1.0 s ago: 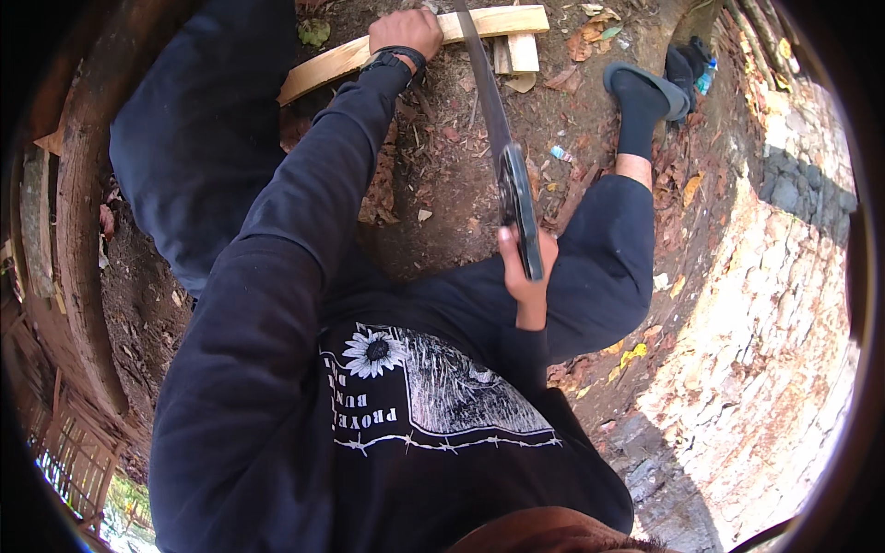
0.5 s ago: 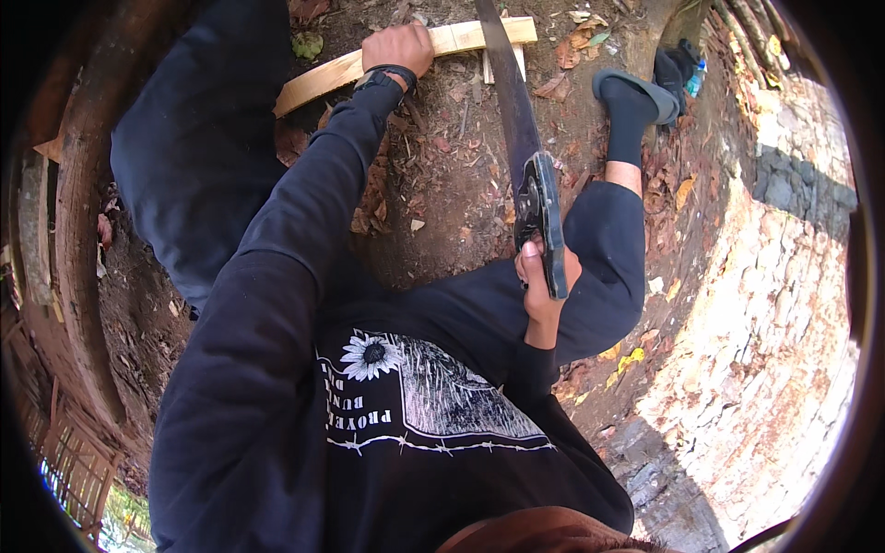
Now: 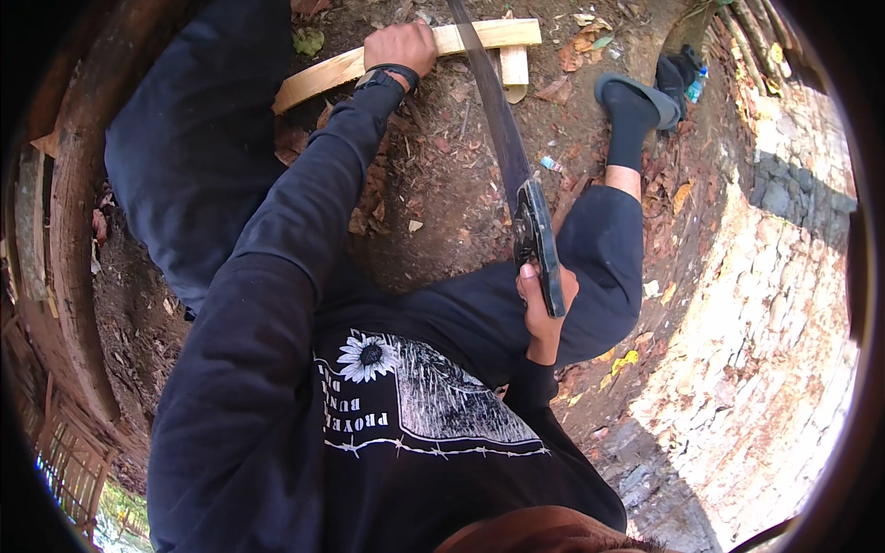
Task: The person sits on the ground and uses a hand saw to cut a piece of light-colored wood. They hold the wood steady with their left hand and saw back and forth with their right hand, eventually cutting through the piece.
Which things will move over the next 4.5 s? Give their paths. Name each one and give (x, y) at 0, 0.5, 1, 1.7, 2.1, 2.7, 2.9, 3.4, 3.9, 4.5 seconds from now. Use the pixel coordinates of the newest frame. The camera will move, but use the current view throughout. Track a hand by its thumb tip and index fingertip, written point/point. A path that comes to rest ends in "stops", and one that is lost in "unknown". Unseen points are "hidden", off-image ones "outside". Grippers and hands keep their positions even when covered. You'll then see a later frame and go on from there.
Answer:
hand saw with black handle: (516, 169) (482, 85) (503, 191) (504, 204) (508, 181) (484, 101) (484, 125) (492, 114) (523, 210) (622, 156)
left hand: (425, 22)/(413, 40) (426, 20)/(412, 39) (422, 18)/(408, 39) (424, 29)/(408, 50) (419, 22)/(403, 43) (432, 38)/(417, 57) (429, 34)/(416, 53) (421, 17)/(405, 38) (412, 13)/(399, 29) (473, 21)/outside
right hand: (525, 264)/(528, 272) (483, 171)/(491, 185) (504, 273)/(510, 279) (506, 283)/(512, 291) (509, 277)/(514, 286) (478, 184)/(485, 199) (483, 217)/(490, 229) (487, 187)/(491, 199) (524, 312)/(526, 317) (589, 242)/(588, 249)

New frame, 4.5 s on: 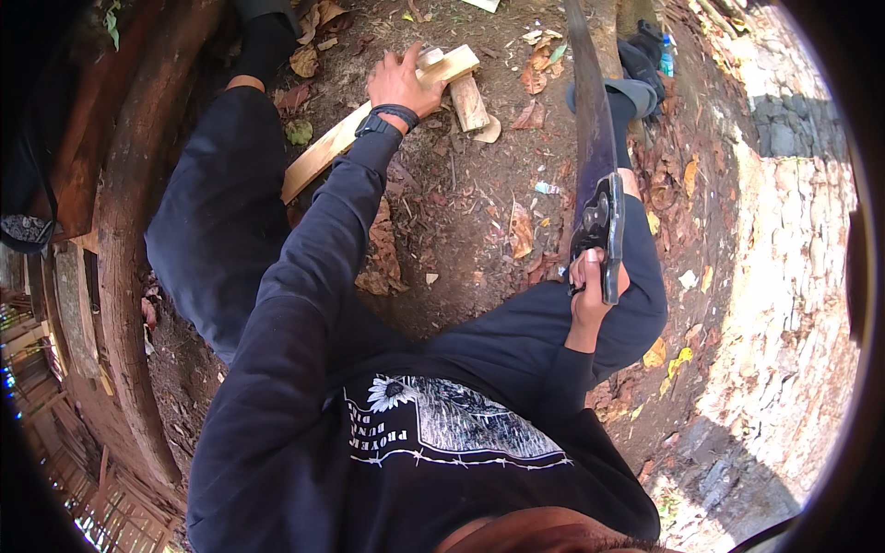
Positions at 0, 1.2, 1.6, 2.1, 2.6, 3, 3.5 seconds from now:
hand saw with black handle: (596, 159) (579, 173) (563, 172) (570, 171) stops
long light-colored wood plank: (376, 112) (376, 109) (373, 105) (392, 132) stops
left hand: (432, 77)/(414, 50) (453, 116)/(439, 88) (390, 120)/(365, 101) (436, 139)/(420, 92) (472, 127)/(507, 74) (472, 130)/(501, 68) (471, 125)/(500, 69)
right hand: (588, 253)/(589, 260) (567, 257)/(568, 265) (553, 253)/(554, 262) (560, 252)/(560, 263) stops

